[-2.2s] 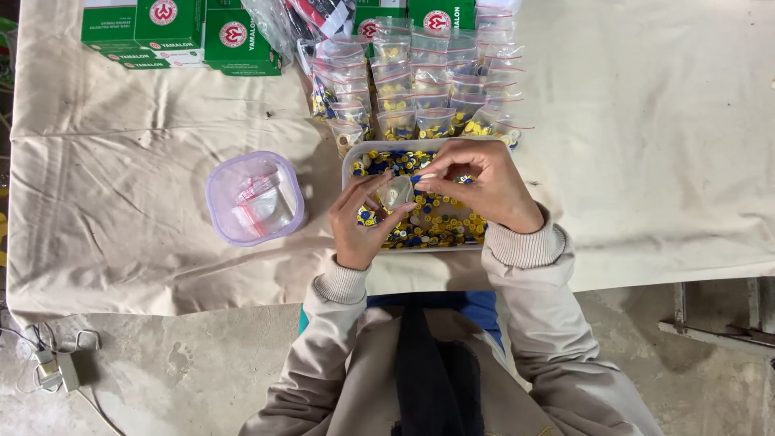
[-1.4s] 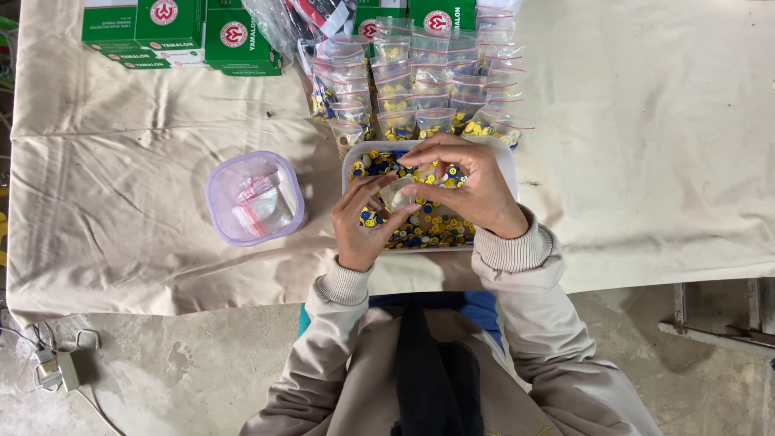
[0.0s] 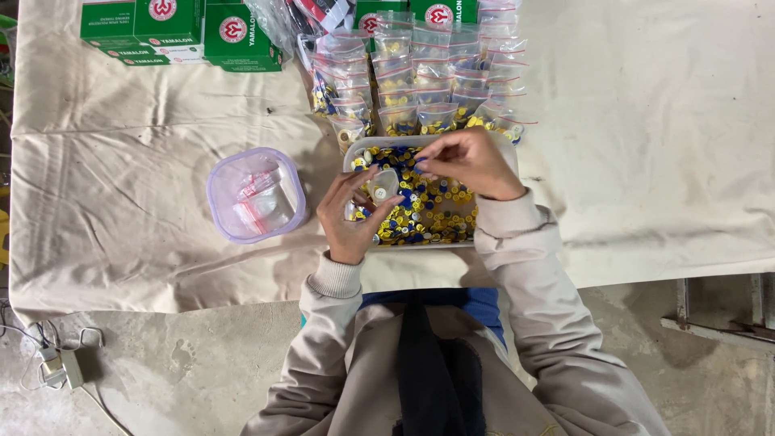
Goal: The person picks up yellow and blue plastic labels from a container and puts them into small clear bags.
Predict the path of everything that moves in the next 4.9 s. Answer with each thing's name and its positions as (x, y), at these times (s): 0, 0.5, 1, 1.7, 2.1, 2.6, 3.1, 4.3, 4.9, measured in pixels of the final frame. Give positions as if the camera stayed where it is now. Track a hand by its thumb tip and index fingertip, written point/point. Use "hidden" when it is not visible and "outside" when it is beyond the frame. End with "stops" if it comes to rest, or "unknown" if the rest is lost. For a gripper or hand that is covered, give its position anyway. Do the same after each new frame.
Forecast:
small clear zip bag: (383, 187) (409, 196) (410, 196) (406, 197) (408, 197) (406, 197) (381, 191) (409, 202) (410, 202)
pinch of blue plastic labels: (420, 165) (422, 180) (424, 180) (424, 185) (419, 190) (410, 190) hidden hidden hidden
left hand: (399, 196)/(374, 166) (427, 206)/(406, 175) (428, 205)/(407, 172) (423, 206)/(402, 176) (426, 207)/(405, 174) (425, 207)/(404, 174) (397, 201)/(373, 173) (425, 212)/(407, 182) (426, 209)/(407, 179)
right hand: (422, 164)/(417, 158) (420, 183)/(420, 168) (421, 185)/(420, 169) (427, 185)/(416, 173) (416, 190)/(420, 182) (416, 188)/(414, 179) (424, 197)/(421, 182) (426, 196)/(423, 181) (417, 195)/(416, 180)

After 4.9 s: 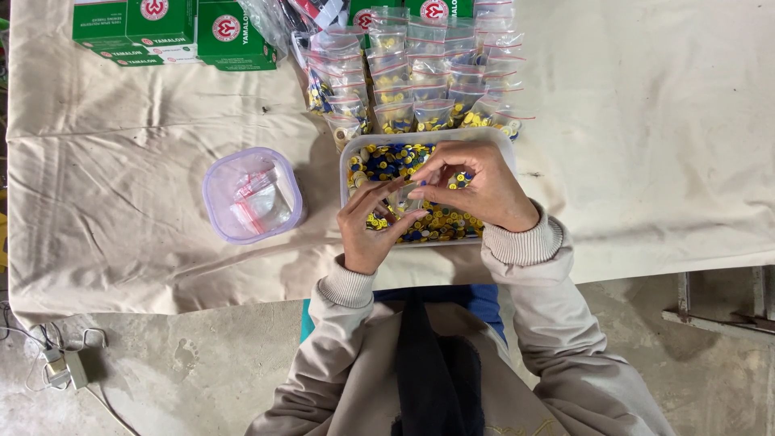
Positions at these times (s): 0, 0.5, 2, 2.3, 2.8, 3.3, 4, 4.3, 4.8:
small clear zip bag: (406, 200) (385, 187) (406, 199) (405, 198) (403, 197) (393, 194) (393, 192) (391, 193) (402, 198)
left hand: (422, 207)/(402, 178) (399, 197)/(378, 170) (423, 208)/(404, 177) (423, 208)/(404, 177) (421, 207)/(401, 175) (410, 205)/(387, 175) (412, 202)/(388, 173) (410, 204)/(386, 175) (417, 208)/(397, 178)
right hand: (413, 194)/(411, 179) (418, 189)/(415, 182) (413, 188)/(413, 172) (411, 188)/(410, 175) (414, 191)/(414, 181) (421, 170)/(416, 143) (405, 220)/(405, 210) (410, 212)/(415, 213) (425, 193)/(422, 182)

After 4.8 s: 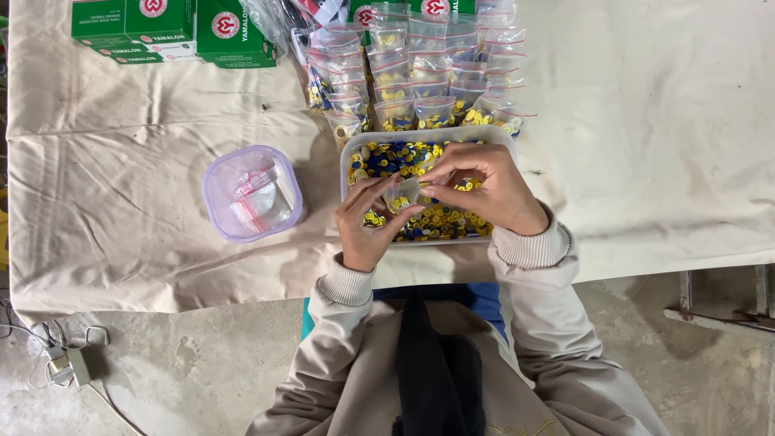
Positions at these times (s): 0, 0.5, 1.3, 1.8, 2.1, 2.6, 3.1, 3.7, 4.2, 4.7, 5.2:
small clear zip bag: (402, 196) (406, 196) (394, 189) (386, 186) (388, 188) (404, 196) (415, 199) (414, 199) (400, 193) (388, 189) (391, 191)
pinch of yellow plastic labels: hidden hidden hidden hidden hidden (441, 185) (431, 188) (425, 193) hidden hidden hidden
left hand: (417, 206)/(397, 176) (423, 206)/(402, 173) (409, 201)/(386, 169) (403, 198)/(379, 167) (405, 198)/(382, 168) (417, 206)/(398, 174) (428, 207)/(412, 177) (430, 207)/(410, 177) (418, 207)/(393, 172) (405, 198)/(381, 167) (407, 200)/(385, 171)
right hand: (425, 191)/(421, 180) (418, 191)/(420, 179) (425, 183)/(421, 174) (433, 227)/(439, 216) (427, 229)/(429, 225) (442, 194)/(440, 186) (430, 194)/(430, 182) (426, 196)/(426, 188) (430, 179)/(428, 169) (412, 231)/(418, 218) (419, 199)/(422, 194)

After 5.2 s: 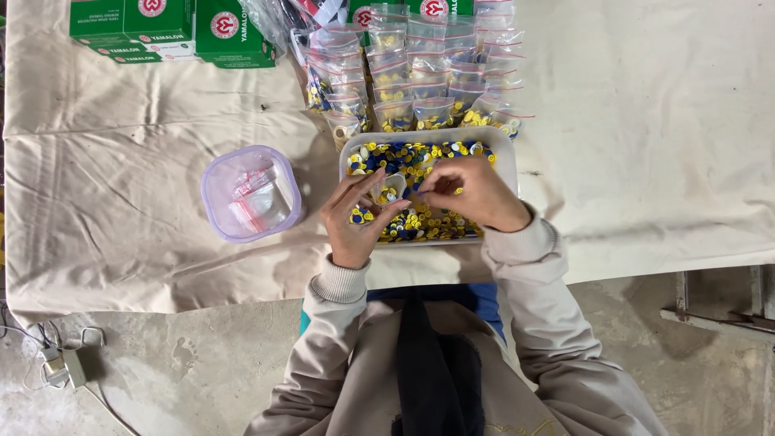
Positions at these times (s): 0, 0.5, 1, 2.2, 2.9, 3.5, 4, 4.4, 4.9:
small clear zip bag: (389, 190) (404, 196) (404, 195) (387, 188) (406, 195) (408, 194) (401, 190) (384, 185) (382, 186)
left hand: (405, 200)/(383, 170) (422, 205)/(401, 174) (421, 203)/(402, 171) (404, 198)/(381, 166) (423, 203)/(405, 171) (424, 203)/(404, 171) (420, 204)/(397, 169) (400, 196)/(377, 164) (399, 197)/(373, 164)
right hand: (417, 199)/(420, 193) (414, 190)/(418, 181) (417, 184)/(413, 176) (404, 225)/(403, 218) (409, 176)/(412, 165) (419, 190)/(423, 184) (422, 175)/(420, 165) (420, 219)/(413, 203) (419, 212)/(413, 208)

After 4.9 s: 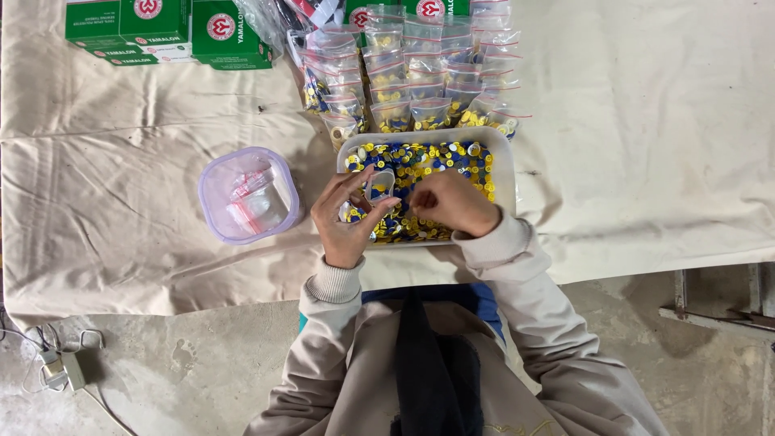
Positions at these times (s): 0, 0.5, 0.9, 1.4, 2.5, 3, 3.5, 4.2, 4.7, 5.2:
small clear zip bag: (379, 187) (405, 196) (407, 196) (407, 197) (384, 187) (408, 197) (411, 198) (412, 199) (409, 197) (397, 204)
pinch of blue plastic labels: hidden hidden hidden hidden hidden (434, 179) (421, 187) (414, 190) hidden hidden
left hand: (396, 197)/(370, 165) (420, 207)/(399, 175) (421, 208)/(403, 175) (424, 207)/(405, 175) (402, 196)/(375, 164) (422, 210)/(402, 174) (426, 208)/(406, 173) (426, 207)/(409, 176) (426, 208)/(407, 175) (411, 213)/(390, 182)
right hand: (417, 212)/(411, 208) (417, 184)/(419, 171) (417, 192)/(416, 183) (412, 192)/(417, 187) (395, 230)/(399, 220) (435, 185)/(436, 171) (428, 194)/(424, 180) (414, 193)/(415, 184) (430, 180)/(427, 167) (414, 219)/(430, 219)

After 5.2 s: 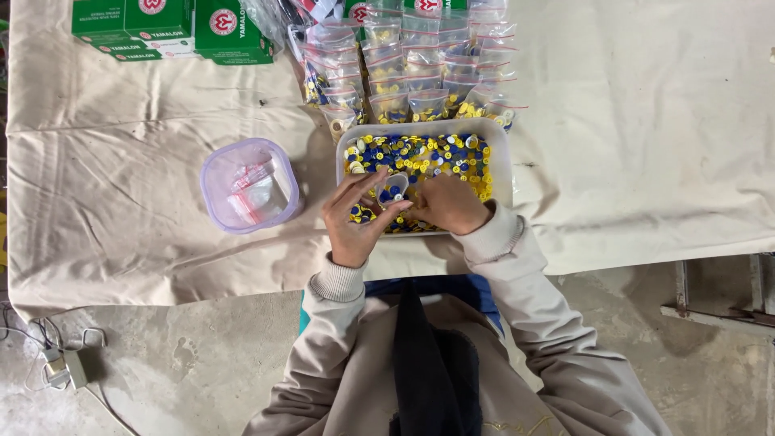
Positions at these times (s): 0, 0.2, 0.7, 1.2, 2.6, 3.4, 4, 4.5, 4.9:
small clear zip bag: (391, 190) (390, 191) (390, 190) (408, 190) (384, 181) (402, 190) (405, 190) (398, 186) (390, 184)
left hand: (405, 199)/(384, 167) (405, 200)/(383, 169) (406, 200)/(382, 167) (423, 198)/(404, 166) (399, 190)/(377, 157) (419, 199)/(400, 167) (423, 199)/(402, 165) (417, 197)/(395, 163) (404, 194)/(374, 160)
right hand: (410, 210)/(425, 210) (406, 217)/(415, 213) (411, 198)/(408, 196) (411, 182)/(409, 171) (399, 220)/(402, 212) (411, 196)/(406, 189) (413, 184)/(416, 170) (422, 146)/(424, 137) (390, 220)/(402, 211)

